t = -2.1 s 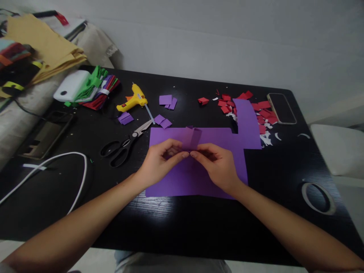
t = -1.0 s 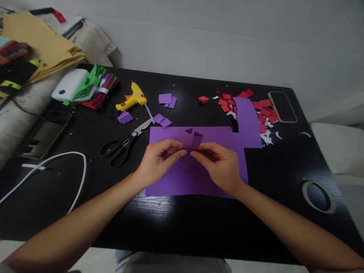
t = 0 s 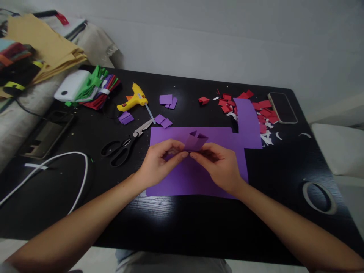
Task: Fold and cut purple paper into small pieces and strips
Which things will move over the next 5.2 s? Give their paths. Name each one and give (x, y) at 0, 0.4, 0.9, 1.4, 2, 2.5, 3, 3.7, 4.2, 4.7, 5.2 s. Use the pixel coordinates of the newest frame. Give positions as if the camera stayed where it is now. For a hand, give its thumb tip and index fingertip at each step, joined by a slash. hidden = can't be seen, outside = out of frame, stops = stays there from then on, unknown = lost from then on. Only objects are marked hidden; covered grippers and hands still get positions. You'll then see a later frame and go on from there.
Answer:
folded purple paper strip: (195, 143) (195, 141) (192, 144) (191, 142) (193, 144) (192, 150) (191, 141) (195, 137) (195, 139) stops
right hand: (191, 155)/(193, 152) (192, 153)/(193, 154) (191, 155)/(191, 153) (191, 154)/(192, 154) (193, 152)/(192, 151) (196, 155)/(192, 151) (191, 155)/(196, 152) (193, 150)/(197, 149) (192, 152)/(198, 149) (192, 153)/(198, 150) (193, 150)/(200, 146)

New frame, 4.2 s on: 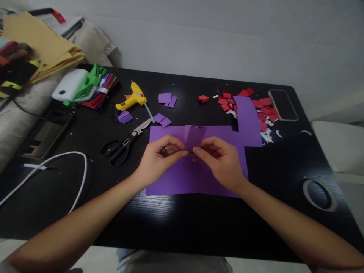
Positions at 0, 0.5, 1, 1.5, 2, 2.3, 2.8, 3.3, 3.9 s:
folded purple paper strip: (194, 138) (193, 139) (191, 139) (192, 139) (190, 140) (185, 142) (185, 156) (183, 156) (185, 161)
left hand: (191, 154)/(183, 150) (189, 151)/(182, 151) (188, 150)/(177, 149) (187, 151)/(179, 148) (186, 150)/(177, 146) (186, 154)/(177, 129) (188, 152)/(185, 149) (186, 151)/(185, 150) (187, 154)/(187, 146)
right hand: (192, 151)/(197, 148) (192, 152)/(197, 149) (192, 149)/(200, 145) (191, 149)/(199, 144) (189, 151)/(198, 144) (193, 150)/(197, 144) (191, 151)/(191, 145) (190, 152)/(189, 144) (191, 152)/(189, 149)

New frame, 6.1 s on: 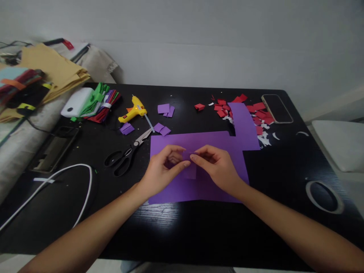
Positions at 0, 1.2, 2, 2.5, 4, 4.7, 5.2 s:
left hand: (189, 161)/(185, 151) (185, 160)/(184, 157) (182, 158)/(187, 155) (183, 160)/(188, 158) (186, 158)/(184, 159) (185, 155)/(183, 158) (183, 160)/(181, 162)
right hand: (189, 157)/(193, 158) (190, 160)/(186, 158) (188, 163)/(189, 152) (188, 160)/(188, 158) (188, 158)/(187, 155) (187, 158)/(190, 151) (189, 162)/(191, 160)

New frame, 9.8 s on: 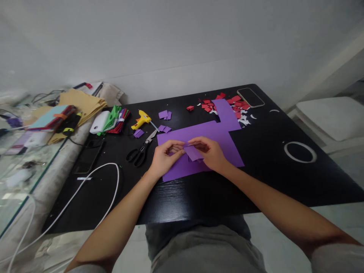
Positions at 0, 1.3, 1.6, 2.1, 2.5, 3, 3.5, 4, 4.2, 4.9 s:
folded purple paper strip: (193, 152) (187, 157) (187, 155) (188, 156) (188, 157) (188, 158) (187, 154) stops
left hand: (186, 151)/(184, 145) (180, 148)/(182, 147) (183, 149)/(182, 145) (186, 149)/(184, 148) stops
right hand: (189, 150)/(188, 144) (191, 147)/(188, 144) (188, 149)/(189, 146) (187, 149)/(188, 146) (187, 149)/(188, 149) (188, 150)/(188, 151) (190, 146)/(193, 145) (187, 151)/(186, 147) stops

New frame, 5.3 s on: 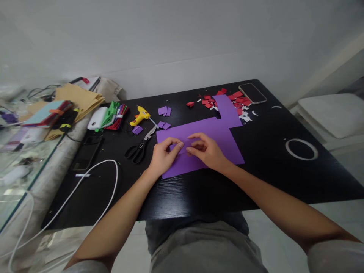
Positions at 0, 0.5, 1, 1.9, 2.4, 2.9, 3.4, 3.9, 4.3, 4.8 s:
folded purple paper strip: (185, 146) (186, 147) (185, 150) (182, 153) (182, 153) (184, 151) (183, 152) (182, 151) (183, 149) (189, 144)
right hand: (186, 150)/(188, 140) (186, 150)/(189, 144) (184, 153)/(186, 148) (184, 153)/(188, 156) (186, 148)/(189, 149) (190, 142)/(192, 146) (189, 143)/(192, 148) (189, 149)/(187, 142) (190, 143)/(188, 141) (192, 139)/(192, 141)

